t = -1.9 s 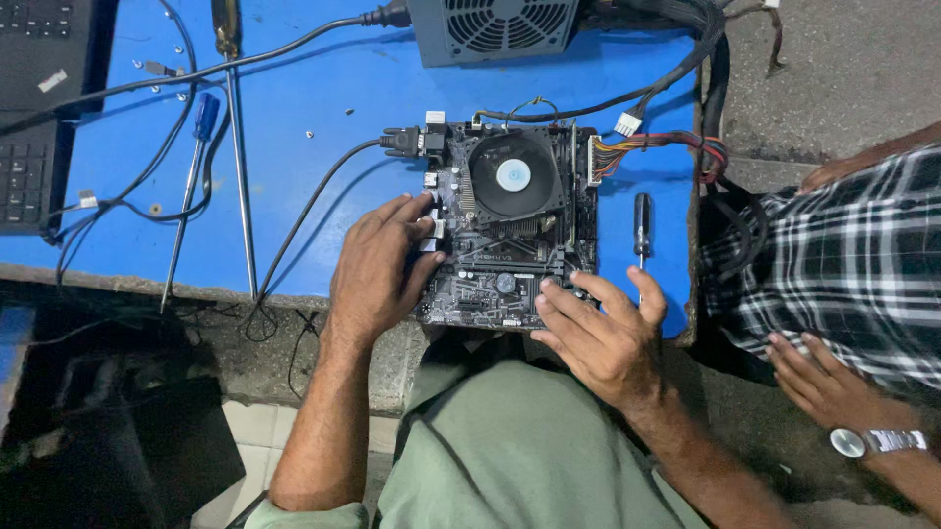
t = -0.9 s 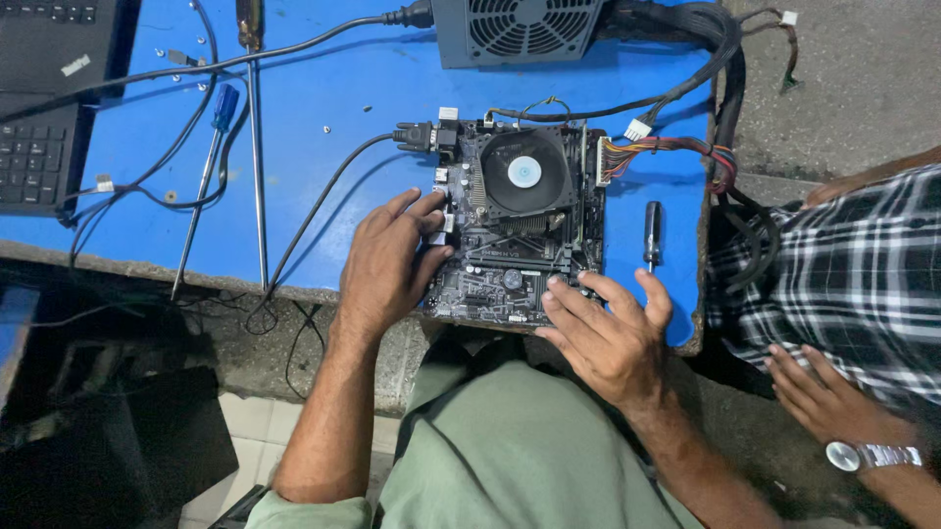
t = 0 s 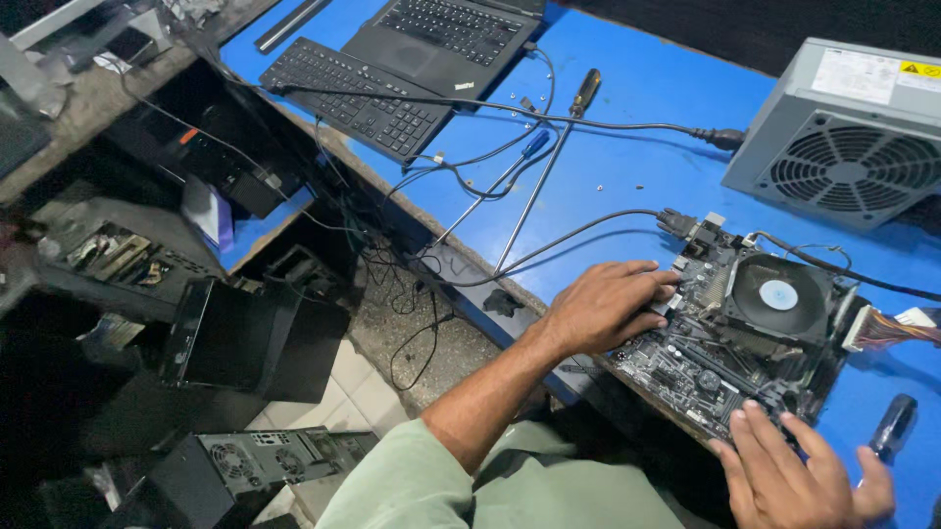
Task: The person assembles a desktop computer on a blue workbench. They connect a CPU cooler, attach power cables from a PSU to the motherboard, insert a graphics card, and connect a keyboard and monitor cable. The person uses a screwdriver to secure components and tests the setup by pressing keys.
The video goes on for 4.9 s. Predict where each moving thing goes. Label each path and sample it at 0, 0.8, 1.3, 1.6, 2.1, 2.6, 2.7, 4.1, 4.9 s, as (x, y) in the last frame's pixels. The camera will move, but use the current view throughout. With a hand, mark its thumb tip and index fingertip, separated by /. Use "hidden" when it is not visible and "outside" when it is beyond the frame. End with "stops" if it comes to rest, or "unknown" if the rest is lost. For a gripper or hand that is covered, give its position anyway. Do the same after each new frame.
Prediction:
black AC power cord: (507, 109) (507, 109) (507, 109) (507, 109) (500, 126) (519, 135) (521, 135) (497, 132) (478, 117)
left hand: (662, 325)/(675, 278) (665, 328)/(678, 282) (642, 298)/(627, 290) (585, 236)/(598, 310) (715, 144)/(724, 120) (725, 151)/(719, 135) (726, 152)/(719, 135) (729, 155)/(720, 136) (718, 161)/(721, 134)

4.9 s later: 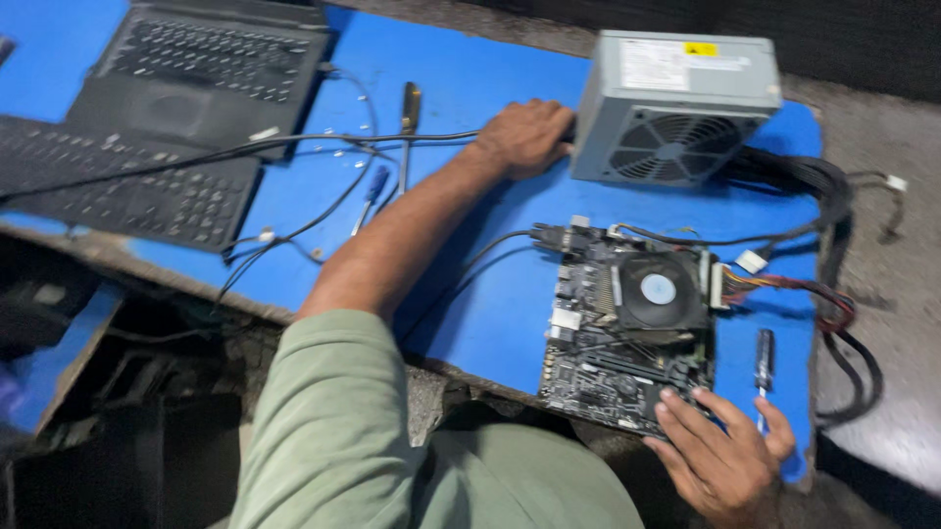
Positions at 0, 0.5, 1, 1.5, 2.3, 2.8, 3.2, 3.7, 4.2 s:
black USB keyboard cable: (338, 198) (338, 198) (338, 198) (338, 198) (414, 229) (411, 228) (407, 229) (407, 227) (336, 220)
left hand: (571, 150)/(565, 122) (499, 180)/(493, 146) (134, 258)/(114, 248) (137, 224)/(108, 202) (151, 222)/(131, 201) (158, 220)/(138, 200) (154, 220)/(137, 202) (154, 219)/(132, 201) (203, 272)/(177, 265)

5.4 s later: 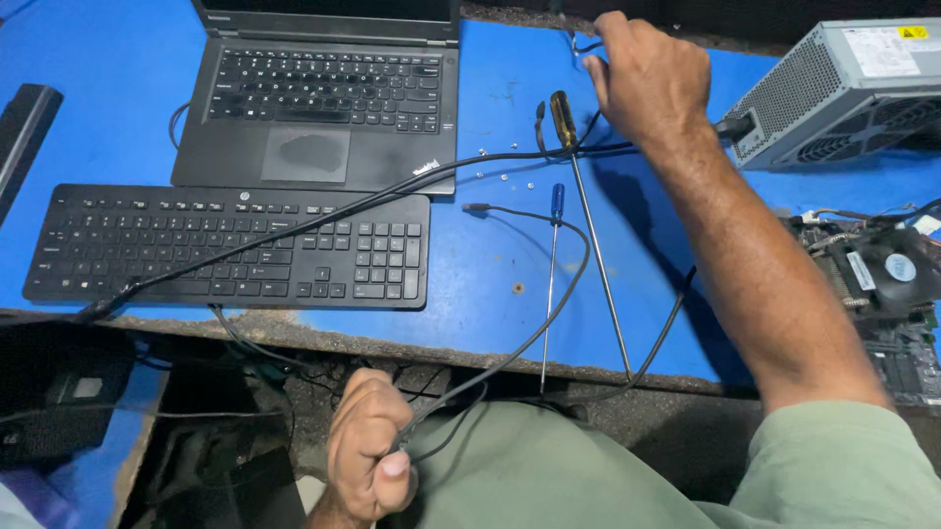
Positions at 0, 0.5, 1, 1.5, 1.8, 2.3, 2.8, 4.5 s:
black USB keyboard cable: (556, 312) (649, 355) (693, 448) (710, 423) (723, 369) (720, 368) (662, 346) (770, 304)
short black cable with white tag: (595, 118) (670, 112) stops
left hand: (406, 446)/(391, 443) (461, 492)/(432, 474) (592, 514)/(601, 419) (745, 425)/(745, 393) (760, 351)/(768, 347) (756, 313)/(759, 305) (747, 269)/(751, 279) (718, 302)/(707, 274)
right hand: (590, 67)/(610, 43) (567, 276)/(541, 261) outside (703, 510)/(706, 501) (902, 513)/(900, 429) outside outside (829, 320)/(823, 284)

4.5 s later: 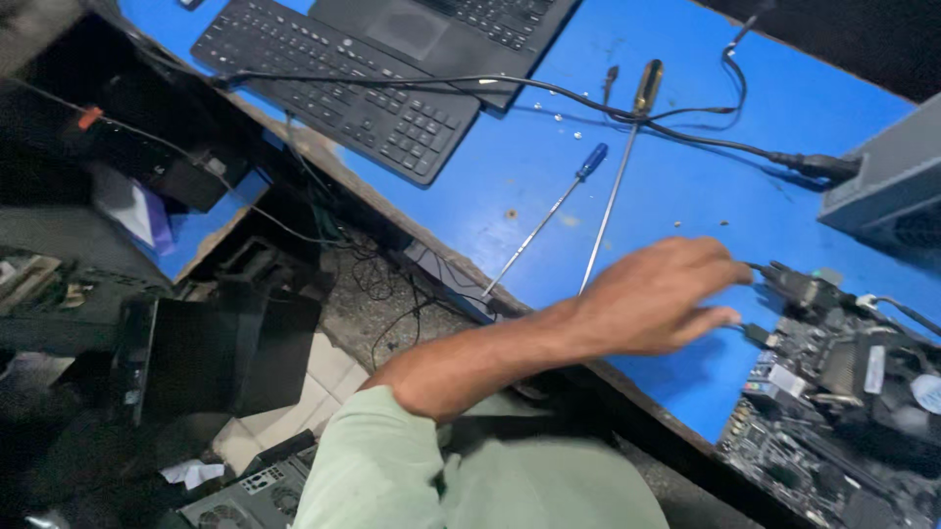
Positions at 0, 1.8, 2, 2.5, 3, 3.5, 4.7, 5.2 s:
black full-size keyboard: (335, 88) (403, 201) (507, 241) (505, 226) (498, 218) stops
black AC power cord: (515, 82) (515, 82) (515, 82) (515, 82) (515, 82) (580, 123) (612, 113) (655, 100)
right hand: (873, 418)/(904, 388) (639, 369)/(631, 353) (773, 390)/(745, 365) (673, 277)/(695, 284) outside outside outside outside

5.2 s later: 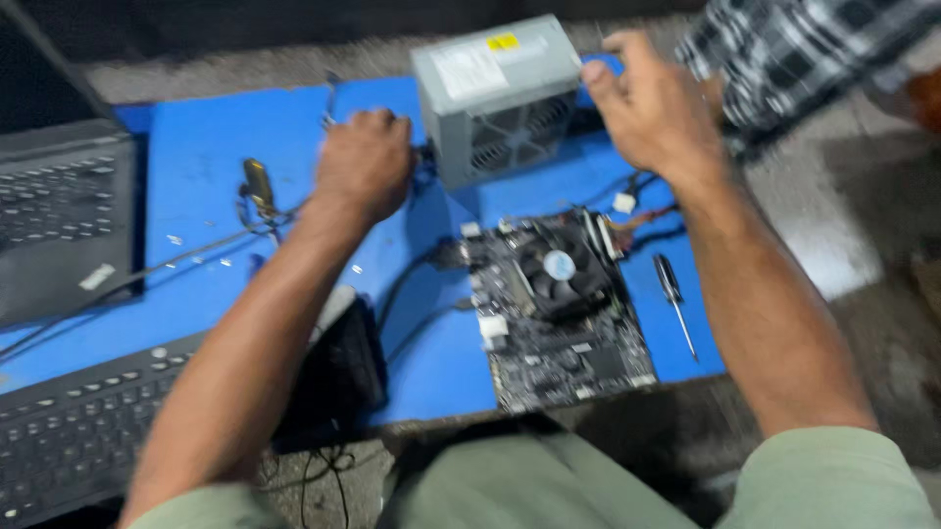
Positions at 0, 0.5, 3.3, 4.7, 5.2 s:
small black-handled screwdriver: (675, 300) (675, 300) (730, 233) (764, 344) (768, 360)
left hand: (405, 151)/(397, 133) (538, 448)/(504, 379) (563, 463)/(523, 392) (554, 459)/(516, 390) (555, 454)/(517, 386)
right hand: (590, 69)/(611, 52) (664, 332)/(696, 321) (737, 273)/(735, 259) (727, 318)/(734, 313) (718, 334)/(725, 334)

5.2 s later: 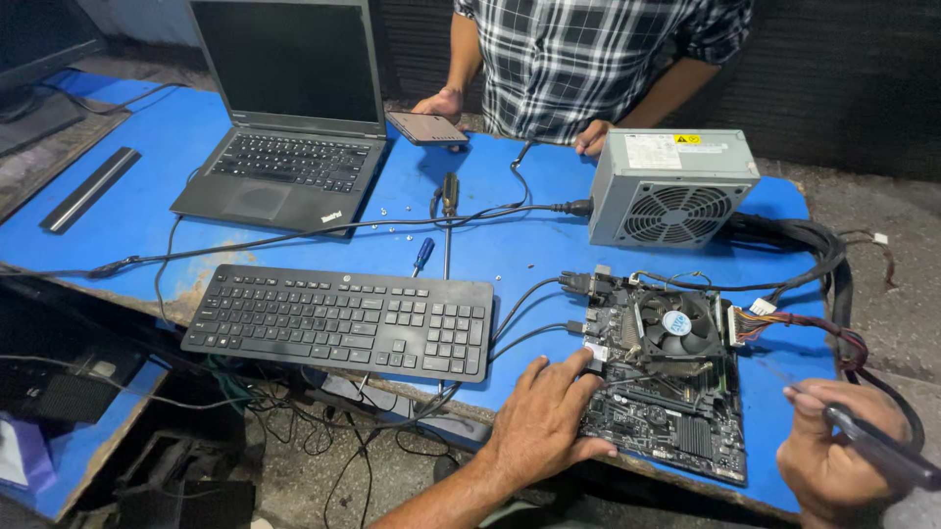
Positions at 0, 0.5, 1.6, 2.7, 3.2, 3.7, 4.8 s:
black full-size keyboard: (338, 322) (338, 322) (338, 322) (338, 322) (338, 322) (368, 327) (359, 313)
small black-handled screwdriver: (845, 422) (783, 401) (795, 388) (760, 401) hidden hidden (697, 395)
left hand: (610, 457)/(594, 379) (606, 439)/(586, 366) (605, 430)/(589, 357) (603, 439)/(589, 357) (394, 349)/(370, 307) (222, 271)/(214, 261) (236, 280)/(225, 266)
right hand: (798, 397)/(807, 405) (760, 402)/(747, 397) (739, 409)/(747, 399) (758, 420)/(783, 424) unknown

